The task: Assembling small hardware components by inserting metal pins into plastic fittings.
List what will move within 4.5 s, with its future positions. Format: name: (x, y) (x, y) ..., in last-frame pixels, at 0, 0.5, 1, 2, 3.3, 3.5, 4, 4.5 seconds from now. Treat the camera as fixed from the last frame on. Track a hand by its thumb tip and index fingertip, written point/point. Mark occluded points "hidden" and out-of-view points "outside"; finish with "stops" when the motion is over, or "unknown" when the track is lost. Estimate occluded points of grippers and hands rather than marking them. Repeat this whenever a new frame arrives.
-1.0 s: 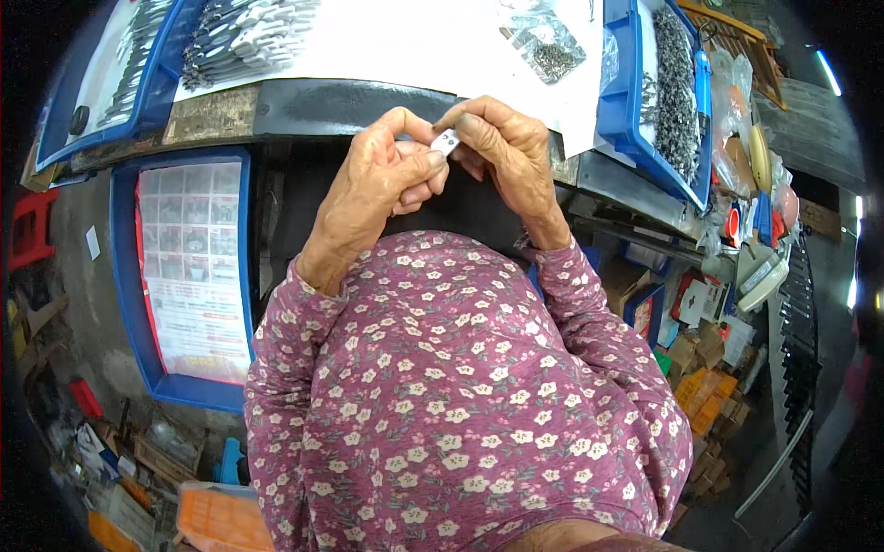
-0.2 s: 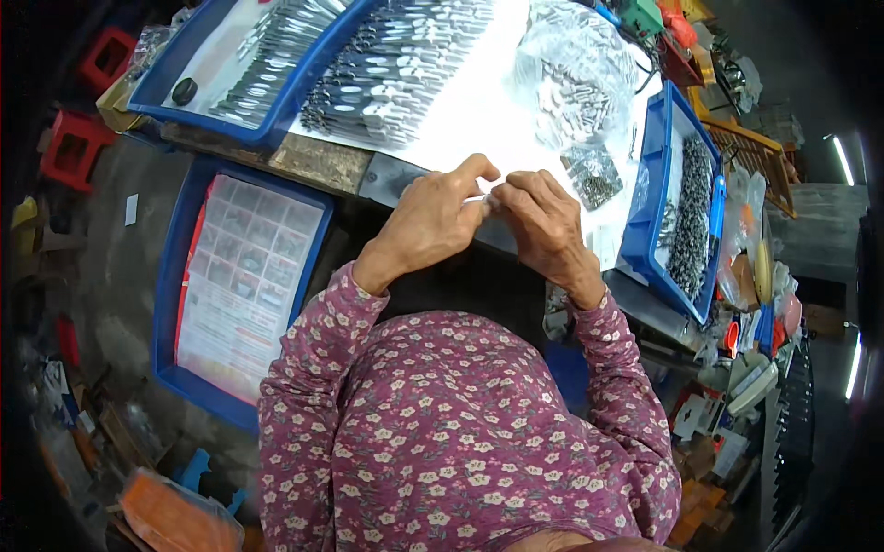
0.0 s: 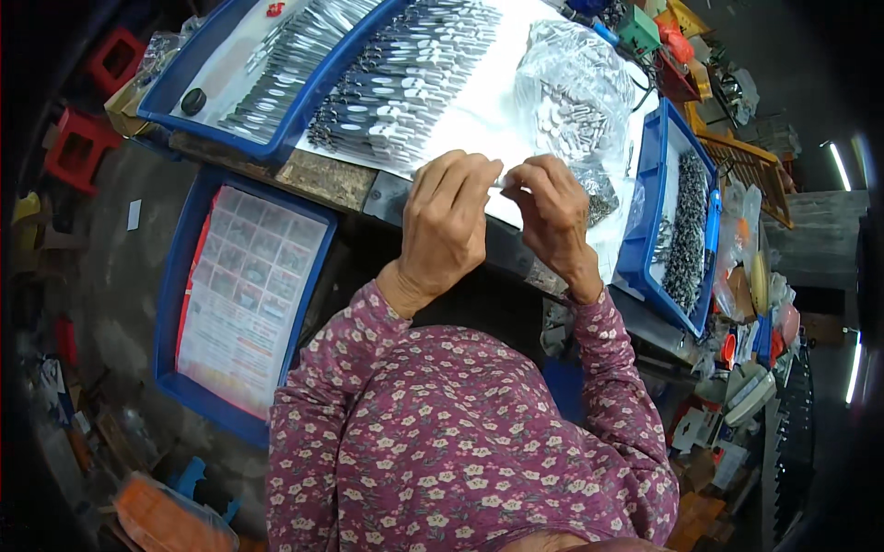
assembled metal drawing compass with white plastic head: (497, 182) (448, 74) (430, 76) hidden hidden hidden hidden hidden
tapered silver compass leg: hidden hidden hidden hidden hidden (198, 96) (308, 50) (403, 137)
left hand: (477, 190)/(496, 164) (458, 202)/(466, 192) (456, 204)/(465, 198) (237, 120)/(244, 109) (206, 107)/(206, 102) (179, 98)/(182, 89) (265, 58)/(270, 43) (381, 129)/(377, 110)
right hand: (512, 189)/(516, 177) (452, 78)/(461, 73) (444, 75)/(444, 65) (535, 212)/(535, 205) (655, 230)/(658, 225) (670, 234)/(668, 230) (663, 220)/(665, 217) (652, 210)/(655, 205)

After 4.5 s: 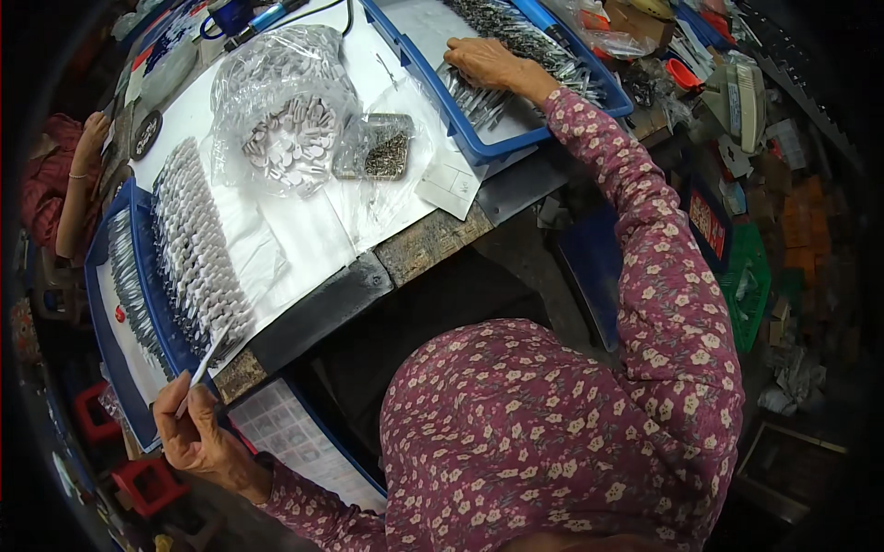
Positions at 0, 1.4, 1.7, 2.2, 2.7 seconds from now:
tapered silver compass leg: (203, 367) (336, 349) (340, 329) (351, 335) (351, 337)
silver compass leg with small screw: hidden (320, 308) (360, 305) (363, 325) (364, 328)
left hand: (190, 388)/(180, 378) (311, 333)/(309, 324) (315, 310)/(318, 303) (325, 310)/(326, 305) (324, 308)/(327, 309)
right hand: (460, 66)/(457, 60) (335, 316)/(327, 299) (351, 308)/(339, 286) (345, 319)/(325, 286) (345, 320)/(321, 288)

